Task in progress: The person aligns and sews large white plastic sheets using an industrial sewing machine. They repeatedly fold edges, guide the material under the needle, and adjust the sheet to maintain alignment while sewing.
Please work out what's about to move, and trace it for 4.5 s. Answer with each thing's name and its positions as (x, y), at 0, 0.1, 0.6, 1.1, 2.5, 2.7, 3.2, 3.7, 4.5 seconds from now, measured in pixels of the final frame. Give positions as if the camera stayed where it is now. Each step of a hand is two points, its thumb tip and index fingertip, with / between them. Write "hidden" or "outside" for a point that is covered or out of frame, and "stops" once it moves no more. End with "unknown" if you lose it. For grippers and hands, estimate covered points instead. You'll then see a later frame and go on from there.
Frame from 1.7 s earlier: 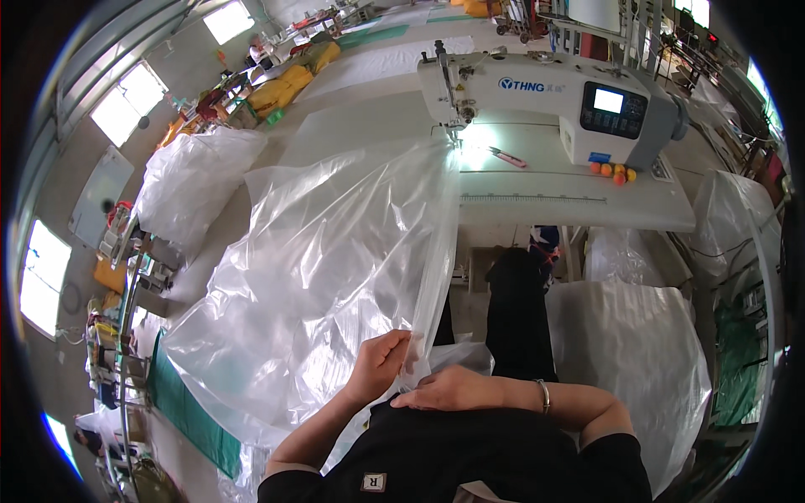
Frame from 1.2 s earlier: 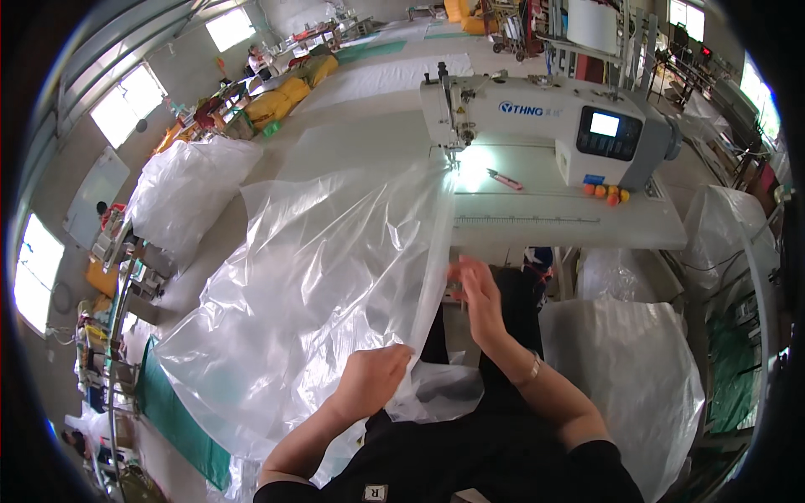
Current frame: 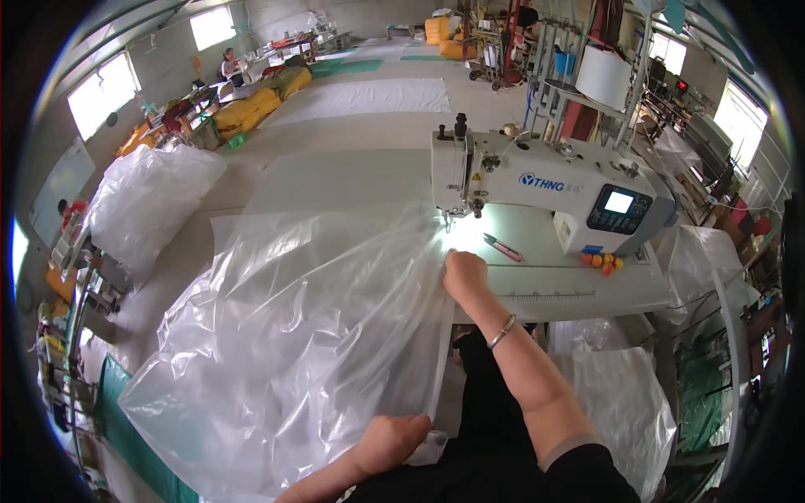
large translucent white plastic sheet: (296, 346) (296, 340) (298, 324) (307, 326) (307, 327) (304, 328) (316, 345) (315, 347) (318, 333)
left hand: (424, 432)/(420, 431) (423, 420)/(419, 420) (432, 351)/(422, 357) (453, 312)/(458, 301) (365, 417)/(360, 408) (361, 453)/(363, 450) (409, 400)/(407, 374) (403, 395)/(413, 390) (456, 402)/(458, 398)
right hand: (449, 271)/(453, 266) (448, 270)/(452, 267) (446, 265)/(449, 266) (452, 321)/(454, 314) (464, 359)/(468, 354) (476, 378)/(477, 375) (499, 381)/(510, 380) (444, 395)/(448, 392) (382, 358)/(371, 355)

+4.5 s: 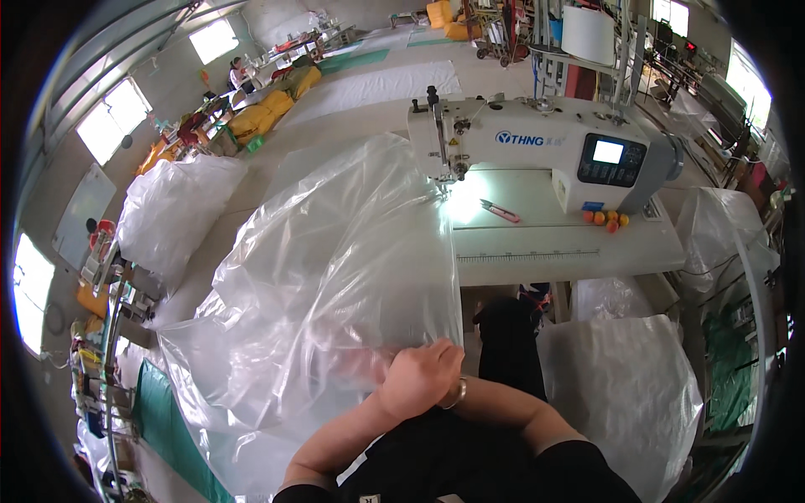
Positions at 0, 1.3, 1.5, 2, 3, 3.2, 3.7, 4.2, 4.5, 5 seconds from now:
large translucent white plastic sheet: (321, 302) (322, 271) (321, 272) (317, 277) (315, 259) (315, 258) (314, 262) (318, 260) (326, 264) (322, 318)
left hand: (451, 364)/(452, 359) (435, 305)/(430, 307) (448, 283)/(446, 283) (444, 272)/(453, 258) (429, 202)/(429, 192) (430, 199)/(431, 189) (430, 197)/(433, 187) (420, 186)/(425, 174) (347, 218)/(340, 197) (326, 364)/(322, 332)
right hand: (386, 326)/(377, 324) (444, 235)/(450, 231) (449, 228)/(454, 226) (454, 287)/(459, 284) (430, 242)/(441, 218) (433, 237)/(442, 216) (458, 227)/(447, 211) (451, 220)/(452, 211) (449, 213)/(457, 217) (459, 202)/(465, 207)

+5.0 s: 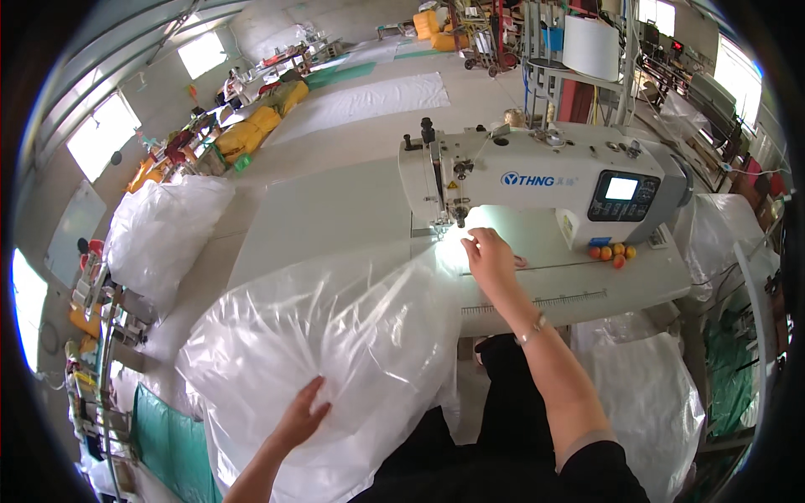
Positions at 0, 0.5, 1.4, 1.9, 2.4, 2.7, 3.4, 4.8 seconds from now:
large translucent white plastic sheet: (321, 365) (308, 361) (275, 351) (298, 358) (299, 350) (296, 345) (307, 362) (330, 352)
left hand: (327, 411)/(322, 380) (279, 405)/(276, 377) (218, 351)/(205, 342) (277, 395)/(267, 384) (339, 396)/(343, 385) (314, 440)/(312, 430) (353, 392)/(350, 369) (452, 284)/(447, 263)
right hand: (463, 243)/(470, 248) (402, 391)/(405, 374) (361, 456)/(359, 455) (395, 390)/(386, 384) (438, 286)/(448, 287) (449, 270)/(456, 269) (428, 400)/(417, 399) (478, 411)/(488, 416)

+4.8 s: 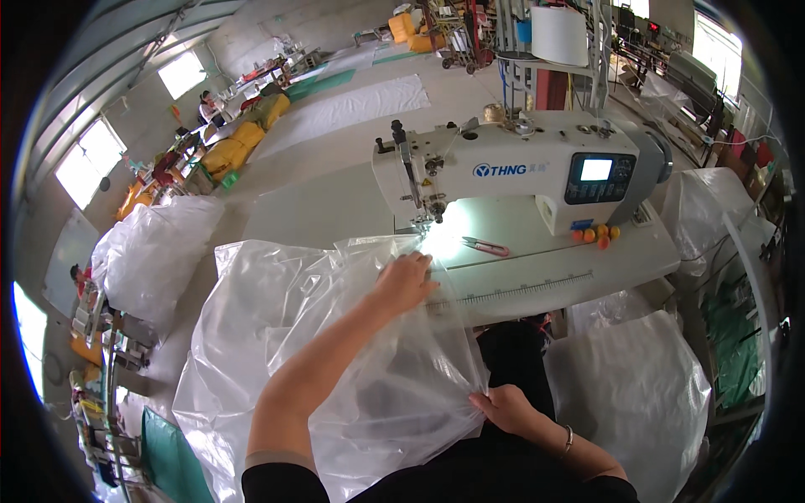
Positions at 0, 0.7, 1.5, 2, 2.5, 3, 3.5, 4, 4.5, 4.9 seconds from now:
left hand: (432, 280)/(426, 261) (425, 257)/(425, 244) (422, 259)/(425, 244) (427, 257)/(428, 249) (423, 258)/(426, 248) (421, 256)/(426, 246) (426, 253)/(430, 241) (423, 257)/(428, 252) (424, 257)/(426, 252) (428, 265)/(425, 254)
right hand: (473, 401)/(484, 405) (437, 236)/(445, 239) (438, 246)/(436, 245) (442, 239)/(443, 239) (436, 261)/(432, 256) (437, 254)/(442, 251) (439, 261)/(436, 251) (443, 316)/(447, 310) (439, 286)/(443, 281) (434, 303)/(435, 294)

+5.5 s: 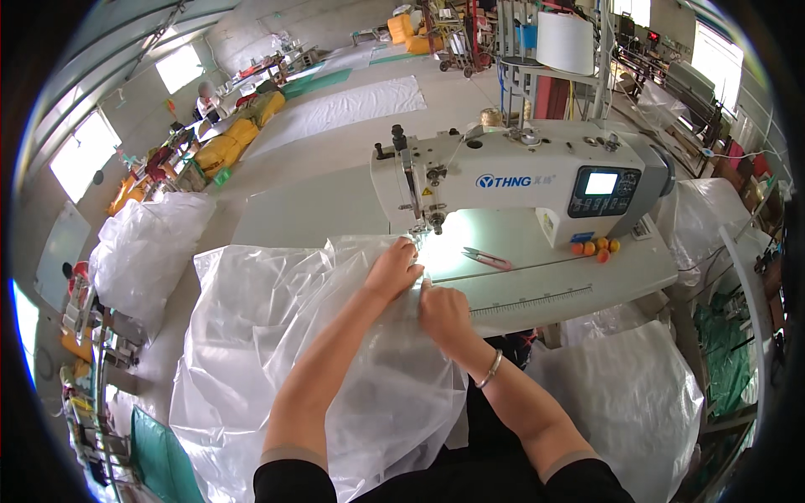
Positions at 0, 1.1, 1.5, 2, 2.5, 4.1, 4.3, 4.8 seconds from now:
large translucent white plastic sheet: (314, 358) (309, 379) (306, 382) (304, 371) (312, 392) (300, 377) (300, 373) (298, 347)
left hand: (417, 268)/(414, 254) (393, 418)/(389, 411) (368, 455)/(363, 452) (399, 446)/(399, 429) (409, 442)/(409, 425) (445, 462)/(440, 456) (441, 457)/(438, 448) (324, 405)/(324, 406)
right hand: (428, 299)/(429, 290) (452, 389)/(466, 362) (395, 431)/(390, 414) (410, 477)/(405, 467) (454, 423)/(473, 398) (437, 324)/(442, 302) (442, 367)/(444, 336) (435, 355)/(435, 328)

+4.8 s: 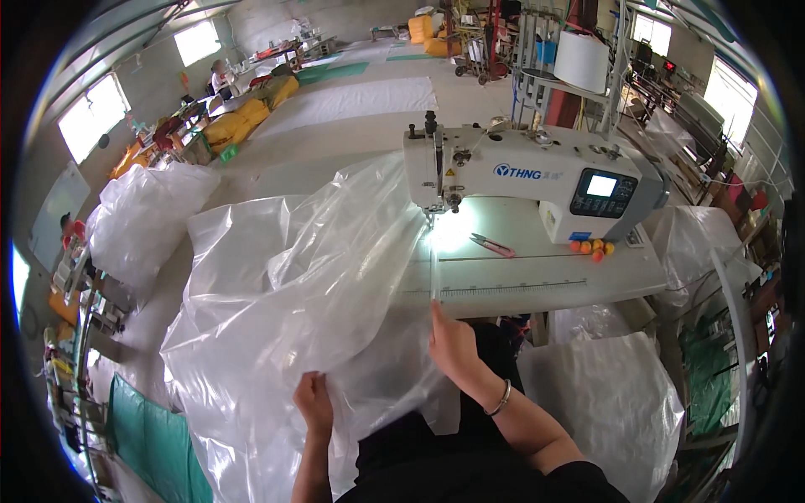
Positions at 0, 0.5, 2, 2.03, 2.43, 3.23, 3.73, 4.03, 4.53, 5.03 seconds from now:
large translucent white plastic sheet: (302, 314) (297, 308) (316, 329) (316, 328) (313, 325) (306, 310) (302, 303) (300, 297) (304, 306) (302, 296)
left hand: (320, 376)/(320, 377) (315, 303)/(315, 303) (410, 373)/(416, 364) (410, 373)/(415, 364) (398, 361)/(407, 363) (443, 381)/(441, 381) (434, 360)/(427, 364) (430, 325)/(422, 329) (439, 302)/(442, 291) (427, 277)/(432, 267)
right hand: (436, 333)/(437, 307) (434, 270)/(436, 270) (430, 375)/(432, 363) (429, 376)/(430, 365) (426, 374)/(423, 361) (438, 250)/(443, 247) (440, 278)/(443, 274) (436, 271)/(439, 271) (445, 302)/(448, 300) (435, 298)/(439, 292)

